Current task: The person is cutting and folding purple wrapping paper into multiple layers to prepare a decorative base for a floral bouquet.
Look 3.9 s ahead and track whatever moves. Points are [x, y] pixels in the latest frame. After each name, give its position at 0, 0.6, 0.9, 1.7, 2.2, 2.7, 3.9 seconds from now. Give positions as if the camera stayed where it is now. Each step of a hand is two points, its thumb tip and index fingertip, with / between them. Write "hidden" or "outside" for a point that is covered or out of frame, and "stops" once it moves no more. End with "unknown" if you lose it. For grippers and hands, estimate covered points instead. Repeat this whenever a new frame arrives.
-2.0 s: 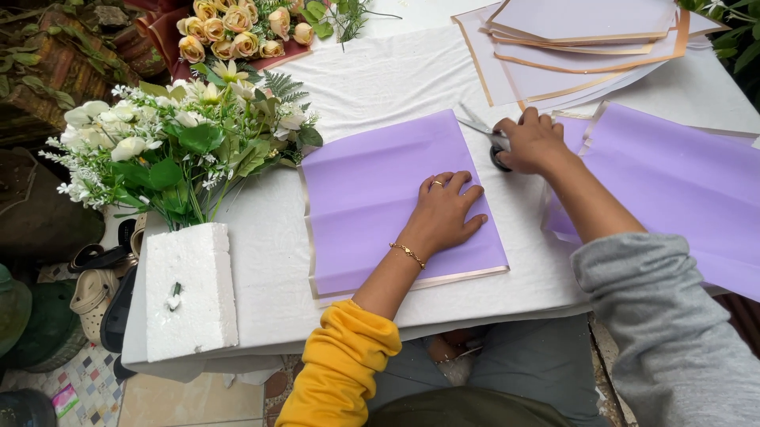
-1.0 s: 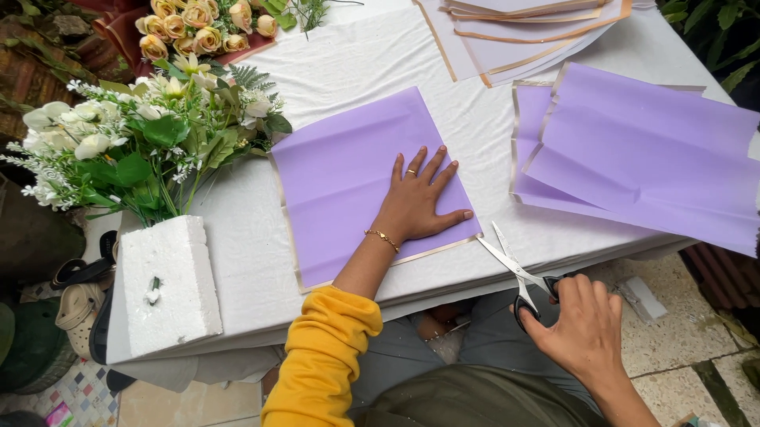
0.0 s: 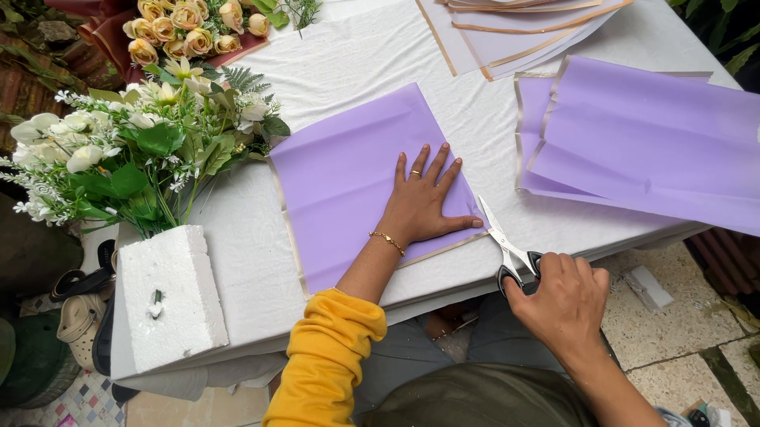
black-handled scissors: [505, 244] [505, 243] [498, 237] [490, 201] [472, 150] [448, 89] [324, 121]
left hand: [480, 226]/[457, 159] [483, 225]/[460, 161] [481, 225]/[459, 162] [483, 225]/[455, 155] [483, 225]/[452, 154] [484, 227]/[454, 153] [344, 171]/[324, 116]
right hand: [511, 277]/[541, 274] [524, 258]/[541, 260] [517, 252]/[537, 237] [505, 211]/[510, 207] [484, 160]/[492, 155] [459, 95]/[466, 94] outside/[759, 226]

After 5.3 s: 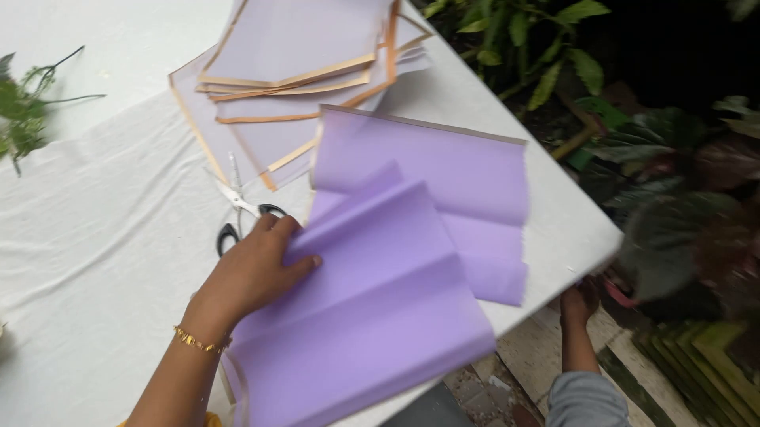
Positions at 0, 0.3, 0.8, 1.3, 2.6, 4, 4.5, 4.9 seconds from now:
purple gold-edged wrapping sheet: [356, 308] [348, 288] [401, 272] [301, 281] [360, 194] hidden [368, 167] [368, 167]
purple gold-edged wrapping sheet: hidden [740, 193] [591, 335] [368, 293] [392, 215] hidden [270, 346] [303, 374]
purple gold-edged wrapping sheet: [439, 190] [439, 190] [453, 166] [359, 165] [337, 186] hidden [471, 106] [471, 106]
left hand: [310, 266]/[296, 240] [318, 242]/[299, 222] [349, 258]/[336, 239] [295, 265]/[281, 268] [345, 195]/[325, 166] [113, 285]/[8, 279] [201, 336]/[208, 304] [344, 367]/[329, 298]
right hand: [589, 280]/[586, 276] [661, 341]/[670, 373] [689, 89]/[650, 106] [356, 176]/[378, 153] [398, 209]/[442, 205] [511, 31]/[502, 22] [378, 391]/[349, 373] [453, 314]/[431, 317]

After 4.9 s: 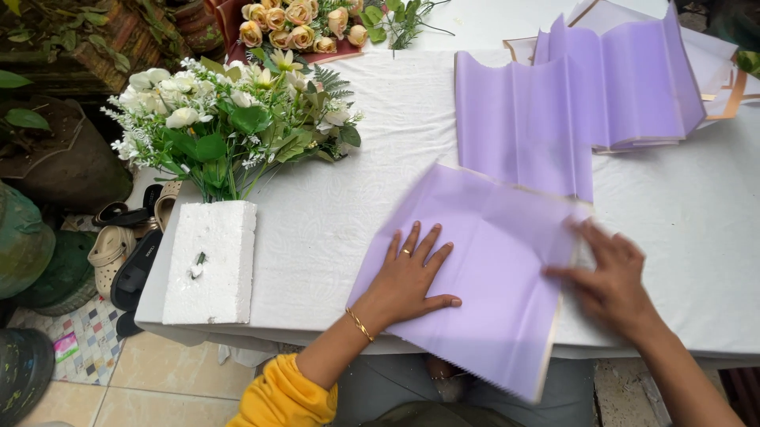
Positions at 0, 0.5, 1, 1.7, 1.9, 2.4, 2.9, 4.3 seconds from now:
purple gold-edged wrapping sheet: [475, 275] [456, 259] [444, 235] [420, 243] [415, 244] [411, 248] [410, 249] [397, 233]
left hand: [461, 300]/[448, 243] [466, 279]/[444, 228] [411, 179]/[391, 161] [392, 169]/[374, 178] [388, 167]/[372, 178] [387, 168]/[380, 169] [381, 161]/[370, 153] [369, 240]/[350, 269]
right hand: [565, 275]/[543, 274] [510, 324]/[560, 276] [535, 273]/[519, 245] [509, 312]/[485, 287] [501, 322]/[475, 301] [488, 329]/[466, 311] [469, 352]/[463, 314] [429, 301]/[439, 248]

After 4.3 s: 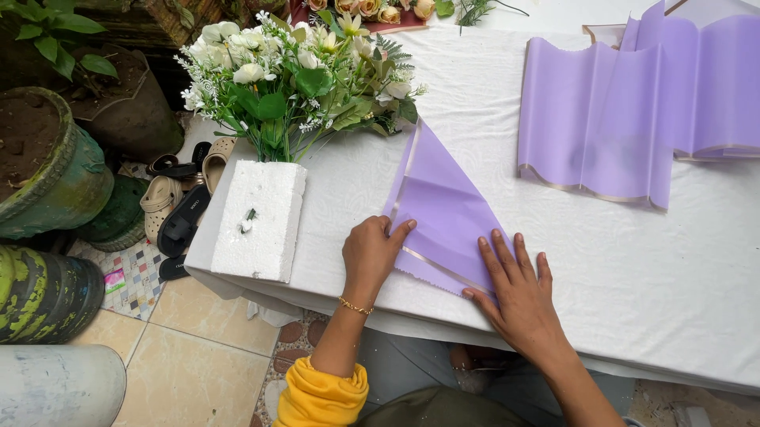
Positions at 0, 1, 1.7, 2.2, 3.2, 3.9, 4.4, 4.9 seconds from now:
purple gold-edged wrapping sheet: [442, 219] [484, 231] [491, 237] [504, 227] [491, 232] [470, 213] [457, 220] [466, 220]
left hand: [412, 222]/[389, 249] [407, 260]/[393, 251] [412, 262]/[404, 262] [441, 209]/[429, 210] [521, 318]/[478, 236] [498, 291]/[468, 225] [497, 320]/[468, 259] [425, 205]/[407, 187]
right hand: [466, 292]/[484, 240] [557, 271]/[575, 225] [486, 324]/[474, 302] [538, 303]/[552, 280] [558, 310]/[559, 286] [507, 281]/[511, 253] [499, 276]/[504, 257] [485, 304]/[507, 273]

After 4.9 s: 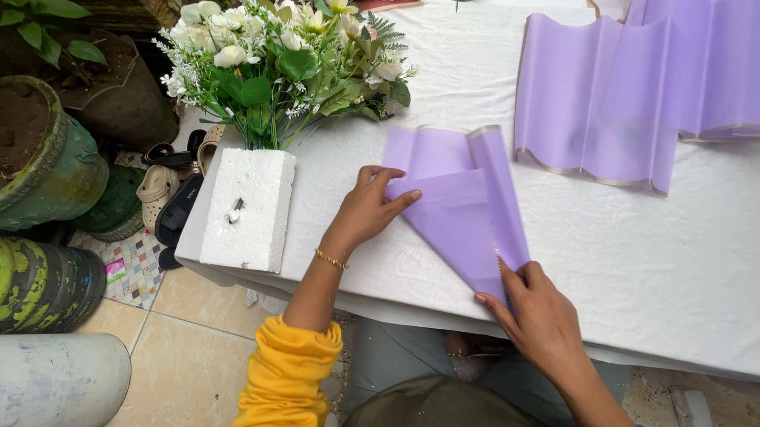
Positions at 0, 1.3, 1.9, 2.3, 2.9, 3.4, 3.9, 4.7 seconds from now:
left hand: [418, 193]/[400, 174] [398, 217]/[396, 221] [491, 274]/[475, 230] [497, 288]/[460, 219] [472, 272]/[473, 226] [487, 272]/[474, 226] [480, 267]/[475, 228] [458, 277]/[442, 244]
right hand: [481, 294]/[504, 261] [488, 299]/[527, 253] [487, 301]/[523, 255] [526, 297]/[528, 252] [473, 301]/[482, 255] [495, 338]/[521, 300] [502, 331]/[505, 297] [500, 329]/[491, 322]

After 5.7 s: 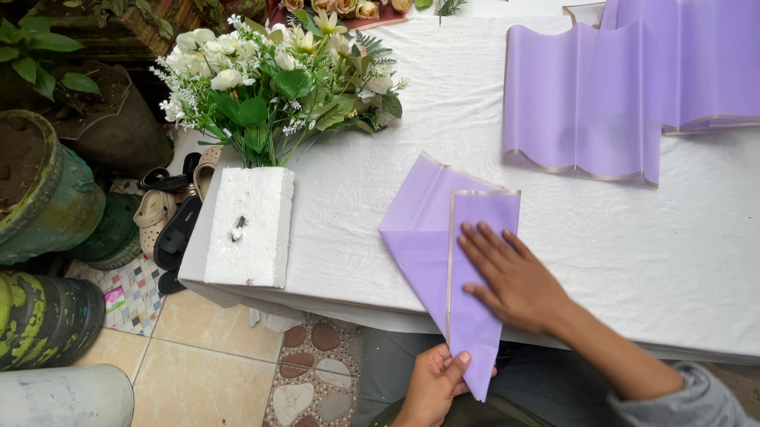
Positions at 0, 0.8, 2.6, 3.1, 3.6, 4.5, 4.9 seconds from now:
purple gold-edged wrapping sheet: [582, 101] [582, 101] [537, 95] [489, 61] stops
purple gold-edged wrapping sheet: [457, 255] [454, 253] hidden hidden [453, 230] [469, 231] [492, 236]
turquoise tape dispenser: hidden hidden hidden outside outside [717, 246] [734, 248]
right hand: [466, 285]/[462, 234] [470, 220]/[468, 177] [573, 120]/[600, 107] [652, 105]/[654, 117] outside [734, 265]/[738, 273] outside

